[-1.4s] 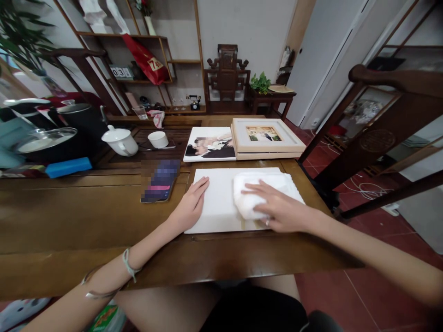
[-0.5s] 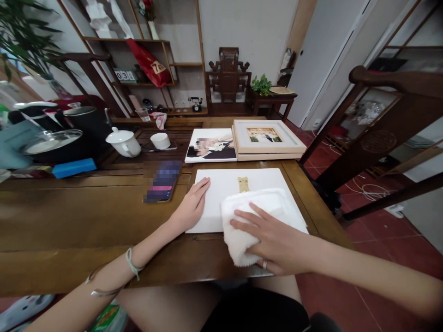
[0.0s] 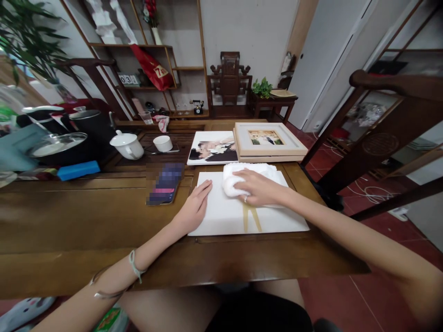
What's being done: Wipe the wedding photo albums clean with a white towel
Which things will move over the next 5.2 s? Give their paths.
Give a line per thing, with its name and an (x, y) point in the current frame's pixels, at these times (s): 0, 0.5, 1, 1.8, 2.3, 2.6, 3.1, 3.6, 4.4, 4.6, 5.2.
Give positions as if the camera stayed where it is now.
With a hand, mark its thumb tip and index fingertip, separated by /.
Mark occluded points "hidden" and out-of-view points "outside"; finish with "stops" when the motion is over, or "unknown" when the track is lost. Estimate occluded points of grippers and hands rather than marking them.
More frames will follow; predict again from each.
white towel: (251, 180) (242, 202) (239, 214) (249, 217) (238, 186) (220, 177) (269, 179) (280, 179) (278, 185) (277, 180) (286, 204)
right hand: (241, 197)/(235, 195) (236, 229)/(226, 225) (226, 247)/(218, 239) (244, 250)/(235, 242) (223, 185)/(224, 186) (202, 175)/(203, 176) (253, 178)/(250, 178) (267, 183)/(270, 184) (275, 200)/(276, 200) (270, 192)/(270, 193) (279, 213)/(286, 214)

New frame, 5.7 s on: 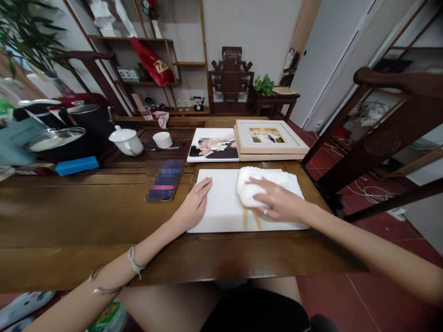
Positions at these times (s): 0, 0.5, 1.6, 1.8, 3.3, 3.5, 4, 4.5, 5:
white towel: (267, 189) (262, 186) (253, 178) (248, 193) (241, 185) (240, 220) (250, 191) (250, 192) (227, 174)
right hand: (259, 209)/(253, 207) (252, 205)/(250, 199) (241, 189)/(233, 186) (247, 219)/(236, 216) (227, 206)/(219, 200) (229, 250)/(222, 242) (243, 215)/(237, 211) (243, 212)/(239, 209) (211, 169)/(209, 173)

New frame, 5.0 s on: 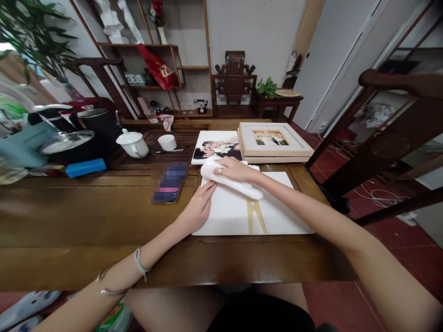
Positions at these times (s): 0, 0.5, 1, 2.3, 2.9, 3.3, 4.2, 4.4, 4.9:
white towel: (231, 176) (253, 175) (287, 181) (280, 184) (282, 195) (289, 214) (284, 200) (295, 228) (275, 194)
right hand: (216, 172)/(214, 175) (236, 174)/(237, 177) (275, 185)/(277, 186) (279, 202)/(278, 203) (276, 215)/(277, 213) (287, 247)/(292, 245) (280, 224)/(281, 222) (296, 260)/(298, 258) (260, 216)/(260, 213)

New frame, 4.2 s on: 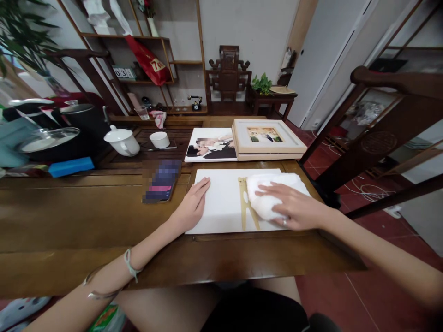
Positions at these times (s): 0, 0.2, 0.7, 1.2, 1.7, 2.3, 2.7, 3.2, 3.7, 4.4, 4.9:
white towel: (277, 196) (287, 224) (268, 190) (263, 202) (259, 220) (256, 182) (262, 181) (217, 177) (245, 178) (236, 188) (237, 214)
right hand: (273, 220)/(275, 218) (289, 255)/(291, 253) (253, 213)/(254, 210) (251, 222)/(250, 218) (249, 255)/(249, 247) (247, 188)/(248, 189) (247, 181)/(250, 182) (201, 175)/(202, 176) (232, 190)/(228, 186) (225, 210)/(217, 203) (228, 246)/(222, 239)

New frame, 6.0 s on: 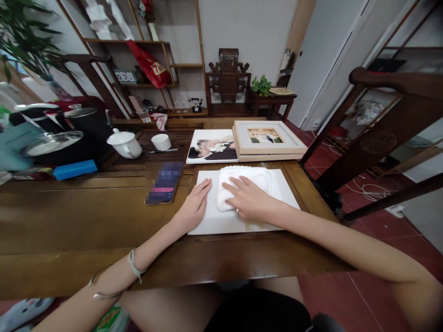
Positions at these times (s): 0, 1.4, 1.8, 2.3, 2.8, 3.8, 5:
white towel: (246, 188) (254, 180) (276, 180) (272, 178) (278, 179) (284, 206) (275, 182)
right hand: (235, 209)/(228, 204) (243, 188)/(242, 189) (264, 183)/(268, 185) (257, 182)/(259, 183) (264, 181)/(267, 182) (291, 237)/(290, 236) (270, 195)/(271, 196)

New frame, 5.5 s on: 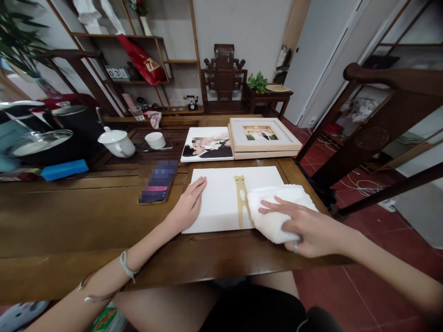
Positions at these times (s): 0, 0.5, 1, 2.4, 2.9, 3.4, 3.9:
white towel: (280, 210) (272, 179) (282, 180) (213, 173) (237, 173) (235, 212) (235, 175)
right hand: (287, 240)/(289, 243) (263, 186)/(262, 186) (268, 181)/(271, 183) (198, 174)/(203, 175) (222, 182)/(225, 181) (224, 248)/(219, 238) (221, 194)/(216, 189)

